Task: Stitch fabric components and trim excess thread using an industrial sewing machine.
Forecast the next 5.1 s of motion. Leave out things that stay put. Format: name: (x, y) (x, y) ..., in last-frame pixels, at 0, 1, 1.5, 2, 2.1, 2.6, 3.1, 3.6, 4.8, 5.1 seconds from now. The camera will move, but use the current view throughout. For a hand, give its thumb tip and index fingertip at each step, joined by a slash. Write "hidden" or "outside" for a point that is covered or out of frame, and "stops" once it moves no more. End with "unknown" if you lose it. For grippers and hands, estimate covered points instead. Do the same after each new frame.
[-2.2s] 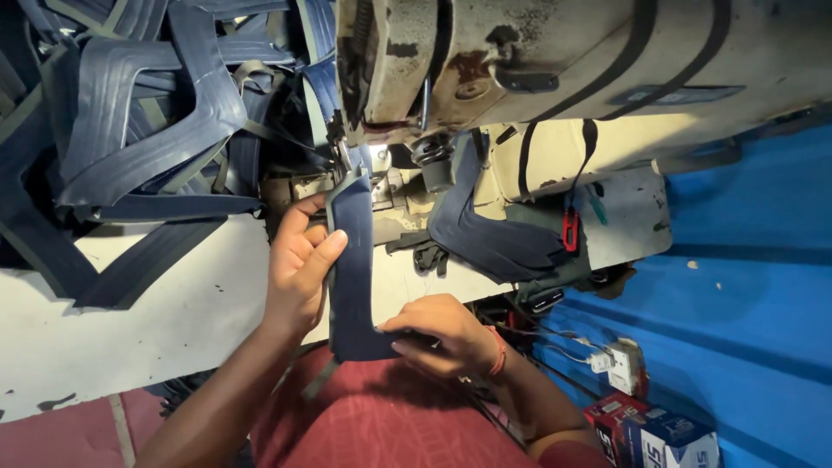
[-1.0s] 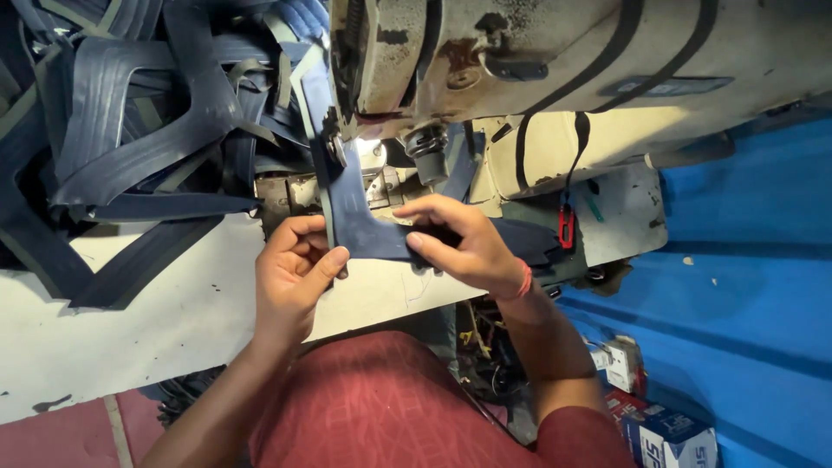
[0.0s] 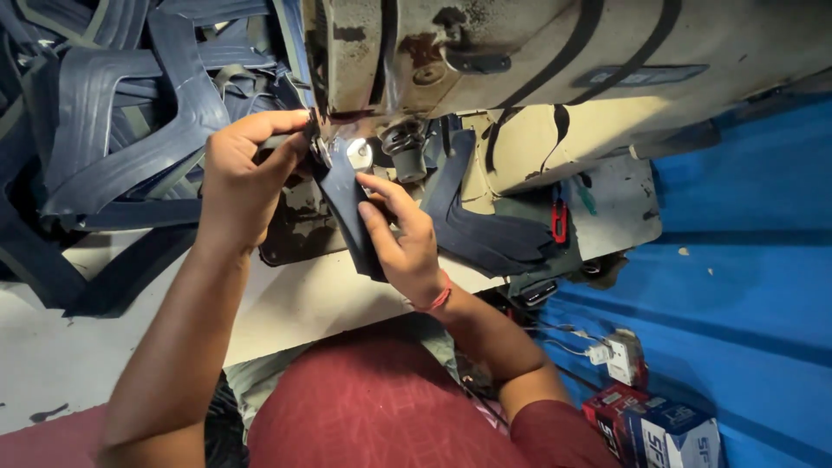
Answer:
navy L-shaped fabric piece with grey binding: (341, 189) (336, 200) (322, 163) (289, 78) (266, 70) (255, 210) (282, 226) (272, 199) (334, 228) (334, 211)
left hand: (303, 136)/(309, 119) (319, 209)/(312, 202) (305, 159)/(299, 160) (281, 97)/(280, 88) (262, 102)/(265, 71) (276, 219)/(257, 199) (313, 219)/(284, 201) (305, 273)/(278, 264) (343, 272)/(315, 221) (346, 284)/(328, 242)
right hand: (366, 211)/(360, 179) (359, 270)/(363, 215) (354, 235)/(356, 185) (348, 235)/(350, 177) (350, 253)/(349, 205) outside outside outside (348, 209)/(340, 164) (355, 207)/(341, 166)

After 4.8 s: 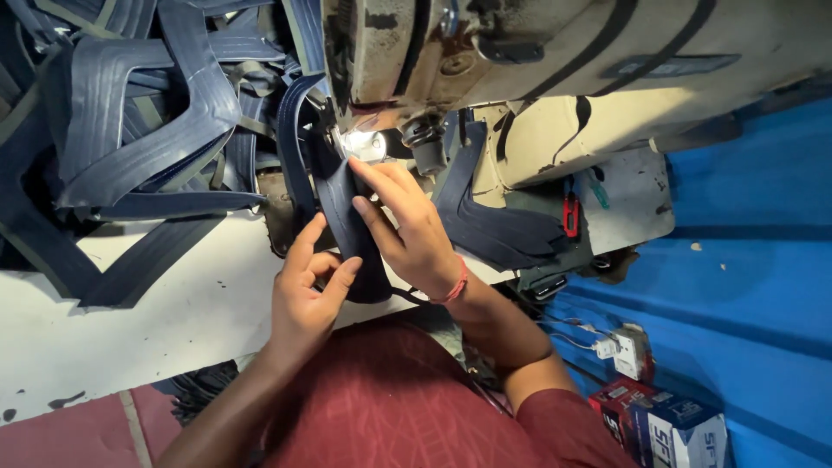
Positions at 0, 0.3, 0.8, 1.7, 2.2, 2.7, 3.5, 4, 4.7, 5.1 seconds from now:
navy L-shaped fabric piece with grey binding: (345, 221) (344, 204) (337, 193) (302, 131) (326, 191) (325, 173) (332, 169) (310, 127) (346, 151) (379, 238)
left hand: (353, 266)/(325, 214) (356, 278)/(338, 236) (333, 240)/(322, 201) (305, 172)/(294, 140) (339, 259)/(325, 238) (349, 259)/(332, 248) (329, 187)/(319, 181) (312, 152)/(307, 152) (308, 153)/(307, 135) (321, 110)/(308, 114)
right hand: (360, 203)/(353, 157) (367, 201)/(354, 158) (366, 200)/(352, 156) (388, 197)/(354, 162) (359, 210)/(357, 162) (363, 206)/(351, 160) (372, 203)/(352, 162) (371, 200)/(354, 161) (409, 120)/(436, 118) (386, 236)/(392, 175)

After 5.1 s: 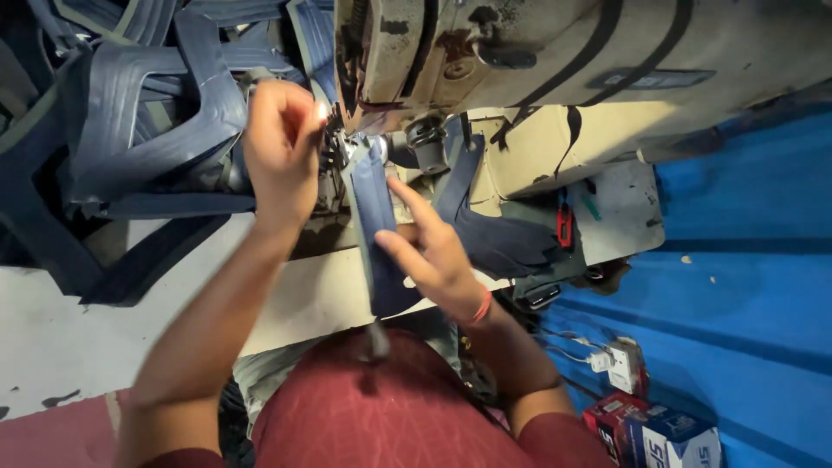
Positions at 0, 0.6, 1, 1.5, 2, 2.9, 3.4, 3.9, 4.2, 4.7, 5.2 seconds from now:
navy L-shaped fabric piece with grey binding: (377, 241) (360, 249) (359, 247) (368, 256) (366, 230) (350, 165) (358, 183) (356, 207) (351, 194) (336, 148) (247, 85)
left hand: (323, 117)/(311, 120) (346, 202)/(331, 173) (337, 197)/(328, 173) (348, 211)/(332, 182) (353, 268)/(341, 238) (338, 188)/(326, 166) (325, 149)/(320, 124) (340, 242)/(337, 225) (332, 211)/(324, 197) (318, 151)/(311, 144) (280, 190)/(244, 147)
right hand: (384, 238)/(390, 179) (366, 249)/(380, 180) (365, 247)/(374, 176) (408, 289)/(398, 264) (410, 248)/(398, 224) (395, 165)/(384, 148) (375, 209)/(376, 174) (367, 222)/(372, 174) (369, 258)/(377, 208) (371, 206)/(371, 168) (398, 180)/(424, 143)

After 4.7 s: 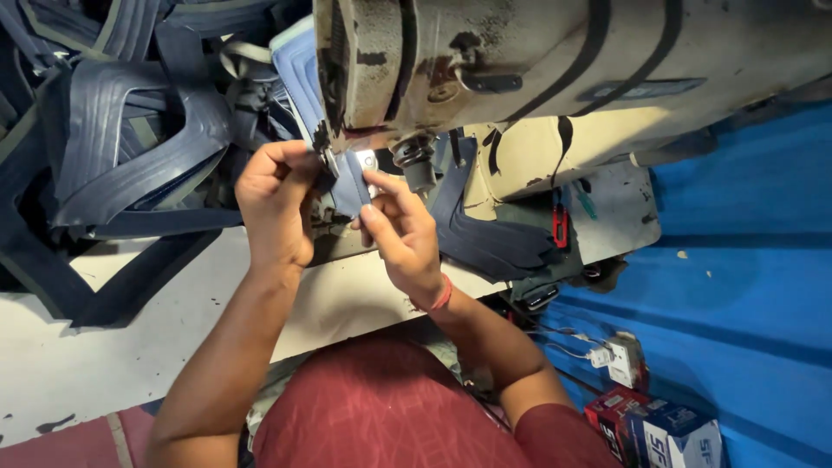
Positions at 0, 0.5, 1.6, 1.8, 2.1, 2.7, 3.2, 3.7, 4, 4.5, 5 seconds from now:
navy L-shaped fabric piece with grey binding: (330, 156) (230, 87) stops
navy L-shaped fabric piece with grey binding: hidden hidden hidden hidden (419, 228) (441, 209) (449, 218) (362, 277) (359, 277) (361, 262) (360, 231)
pile of stitched navy fabric pieces: (135, 153) (135, 153) (146, 26) (144, 32) (35, 107) (63, 168) (79, 148) stops
left hand: (312, 158)/(305, 151) (275, 198)/(237, 156) (250, 142)/(222, 105) (213, 120)/(168, 96) (6, 169)/outside (197, 195)/(171, 155) (271, 233)/(265, 220) (346, 217)/(338, 182) (338, 210)/(340, 168) (341, 209)/(332, 173) (347, 242)/(338, 216)
right hand: (367, 212)/(366, 174) (395, 185)/(420, 147) (321, 95)/(321, 82) (310, 82)/(305, 75) (396, 170)/(397, 142) (429, 250)/(447, 198) (441, 248)/(457, 219) (399, 355)/(390, 305) (397, 345)/(384, 312) (417, 314)/(403, 288) (416, 248)/(403, 225)

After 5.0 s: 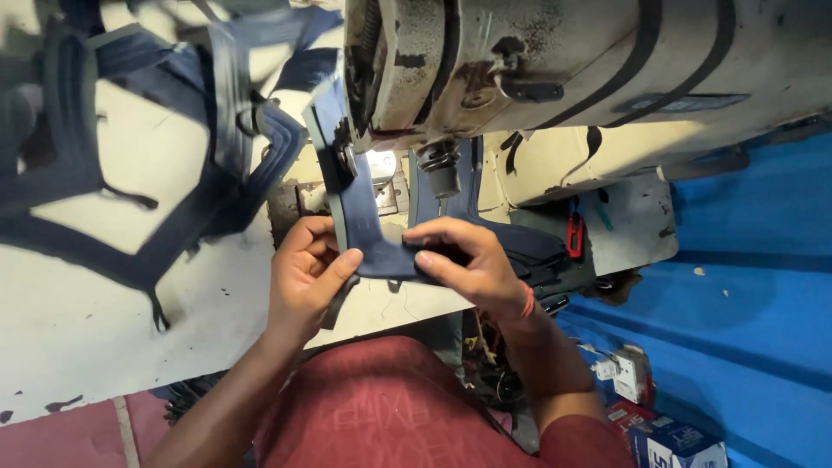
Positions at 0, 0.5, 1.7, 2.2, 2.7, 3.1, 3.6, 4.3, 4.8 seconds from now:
navy L-shaped fabric piece with grey binding: (237, 78) (225, 51) (202, 139) stops
navy L-shaped fabric piece with grey binding: (367, 241) (363, 217) (361, 210) (356, 188) (363, 187) (353, 198) (347, 200) (328, 144) (287, 193)
pile of stitched navy fabric pieces: (110, 137) (96, 107) (113, 177) stops
left hand: (353, 252)/(346, 225) (228, 118)/(200, 78) (347, 235)/(338, 203) (340, 199)/(330, 171) (326, 154)/(324, 127) (329, 164)/(308, 136) (335, 215)/(327, 207) (311, 128)/(300, 128) (296, 212)/(285, 176)
right hand: (421, 261)/(410, 238) (414, 227)/(400, 209) (416, 218)/(402, 201) (408, 189)/(395, 174) (393, 204)/(384, 181) (375, 226)/(376, 186) (369, 259)/(374, 206) (364, 210)/(364, 167) (375, 287)/(382, 248)

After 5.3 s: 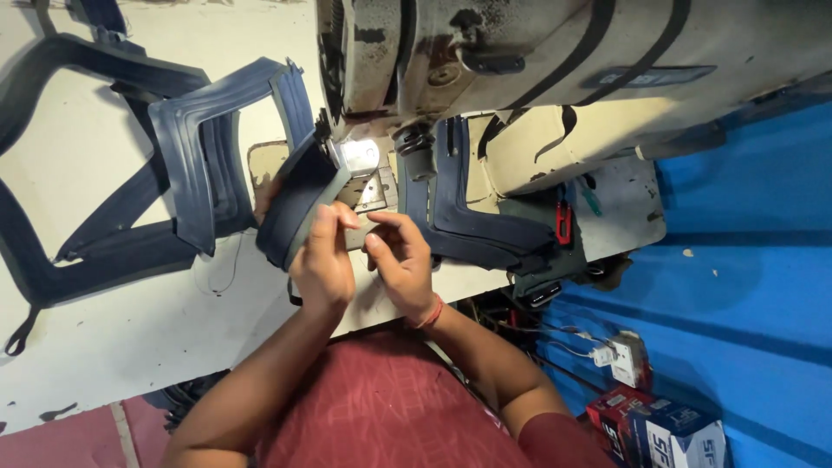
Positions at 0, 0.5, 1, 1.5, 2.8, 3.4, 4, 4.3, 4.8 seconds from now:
navy L-shaped fabric piece with grey binding: (296, 202) (305, 195) (317, 255) (341, 232) (314, 164) (331, 197) (338, 210) (333, 193) (326, 171)
left hand: (321, 216)/(285, 191) (280, 228)/(285, 206) (301, 259)/(294, 267) (351, 282)/(327, 234) (302, 177)/(300, 135) (314, 196)/(297, 161) (336, 239)/(322, 216) (337, 235)/(319, 200) (316, 175)/(306, 137)
right hand: (370, 243)/(370, 221) (377, 256)/(374, 242) (374, 220)/(365, 187) (357, 203)/(344, 162) (360, 217)/(345, 177) (369, 201)/(355, 163) (357, 209)/(343, 164) stops

